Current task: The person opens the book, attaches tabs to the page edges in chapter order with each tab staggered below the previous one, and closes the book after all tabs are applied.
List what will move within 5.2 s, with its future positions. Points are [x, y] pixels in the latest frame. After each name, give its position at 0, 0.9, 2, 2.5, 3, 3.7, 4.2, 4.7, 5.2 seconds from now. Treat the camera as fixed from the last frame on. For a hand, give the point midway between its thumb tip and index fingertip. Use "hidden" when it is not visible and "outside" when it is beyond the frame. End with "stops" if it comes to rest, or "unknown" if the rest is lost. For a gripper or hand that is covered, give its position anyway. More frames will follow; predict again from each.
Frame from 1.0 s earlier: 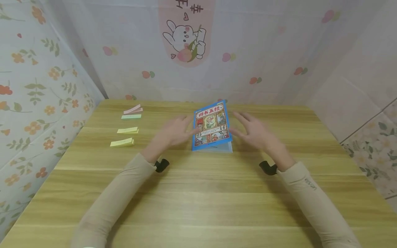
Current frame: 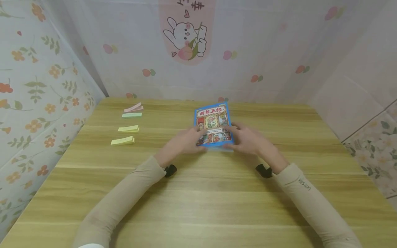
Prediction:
blue illustrated book: [213, 127] [213, 128] [213, 129] [213, 129] [211, 128] [205, 129] [201, 130] [200, 129] [196, 129]
left hand: [210, 141] [205, 148] [204, 150] [208, 147] [210, 135] [207, 115] [198, 110] [185, 109] [171, 113]
right hand: [225, 137] [226, 141] [229, 141] [231, 134] [228, 127] [210, 121] [197, 127] [193, 133] [189, 139]

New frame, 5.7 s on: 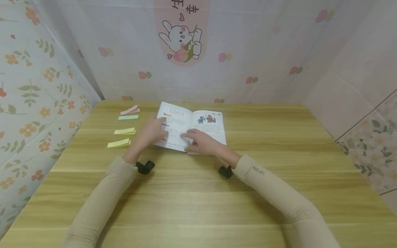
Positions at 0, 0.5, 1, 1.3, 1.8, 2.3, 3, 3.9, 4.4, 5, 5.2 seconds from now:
left hand: [167, 127] [178, 138] [179, 139] unknown
right hand: [184, 143] [187, 145] [192, 133] [190, 122] [189, 124] [192, 136] [196, 151] [198, 144] [202, 142] stops

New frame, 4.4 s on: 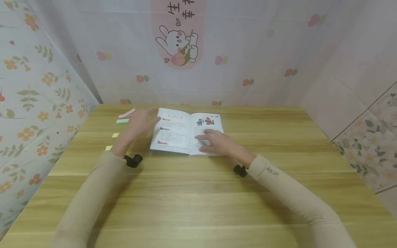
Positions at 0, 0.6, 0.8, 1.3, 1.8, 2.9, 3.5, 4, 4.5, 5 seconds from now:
pink sticky tab pad: [127, 114] [127, 114] [127, 114] [127, 114] [129, 114] [128, 108] [142, 99] [158, 97] [172, 103] [185, 112]
left hand: [160, 114] [141, 103] [134, 104] [127, 110] [125, 116] [128, 112] [139, 103] [154, 101] [168, 108] [182, 116]
right hand: [200, 144] [200, 144] [200, 144] [200, 144] [201, 144] [201, 144] [202, 143] [205, 138] [206, 120] [205, 114]

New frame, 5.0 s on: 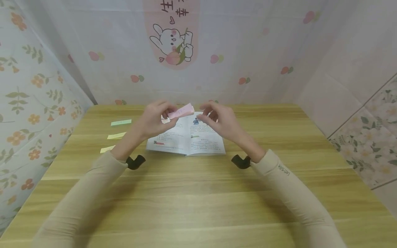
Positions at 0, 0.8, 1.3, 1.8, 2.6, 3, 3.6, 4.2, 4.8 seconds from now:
pink sticky tab pad: [181, 112] [191, 120] [191, 120] [191, 115] [216, 119] [228, 123] [243, 134] [246, 143] [241, 143]
single pink sticky tab: hidden hidden [195, 115] [203, 110] [227, 104] [235, 104] [237, 102] [244, 100] [246, 98]
left hand: [178, 116] [189, 123] [188, 123] [190, 118] [215, 120] [227, 124] [242, 134] [244, 143] [242, 137]
right hand: [201, 114] [203, 118] [207, 116] [217, 110] [241, 106] [248, 106] [251, 104] [257, 102] [259, 101]

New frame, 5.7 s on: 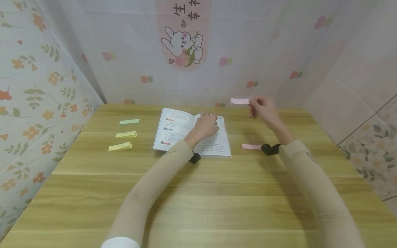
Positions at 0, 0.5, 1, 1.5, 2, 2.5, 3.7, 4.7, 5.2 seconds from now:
single pink sticky tab: [241, 101] [231, 111] [227, 118] [228, 120] [228, 120] [227, 122] hidden [229, 122] [229, 122]
left hand: [219, 122] [218, 120] [221, 123] [222, 126] [222, 126] [223, 125] [220, 126] [201, 132] [188, 139]
right hand: [251, 103] [241, 111] [236, 116] [236, 118] [238, 119] [225, 123] [226, 123] [222, 139] [224, 146]

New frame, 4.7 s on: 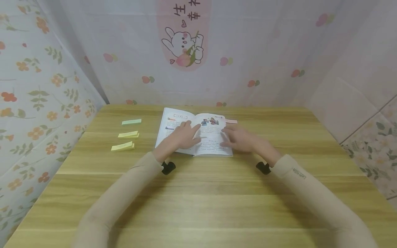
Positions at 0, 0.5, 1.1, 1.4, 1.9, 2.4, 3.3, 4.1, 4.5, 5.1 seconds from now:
single pink sticky tab: [230, 121] [230, 121] [230, 121] [230, 121] [230, 121] [231, 119] [228, 104] [211, 94] [206, 96] [167, 98]
left hand: [203, 131] [190, 139] [183, 144] [183, 144] [183, 145] [183, 145] [182, 144] [180, 137] [183, 130] [174, 126]
right hand: [223, 138] [225, 146] [225, 146] [225, 147] [227, 150] [226, 137] [227, 130] [207, 126] [195, 128] [184, 141]

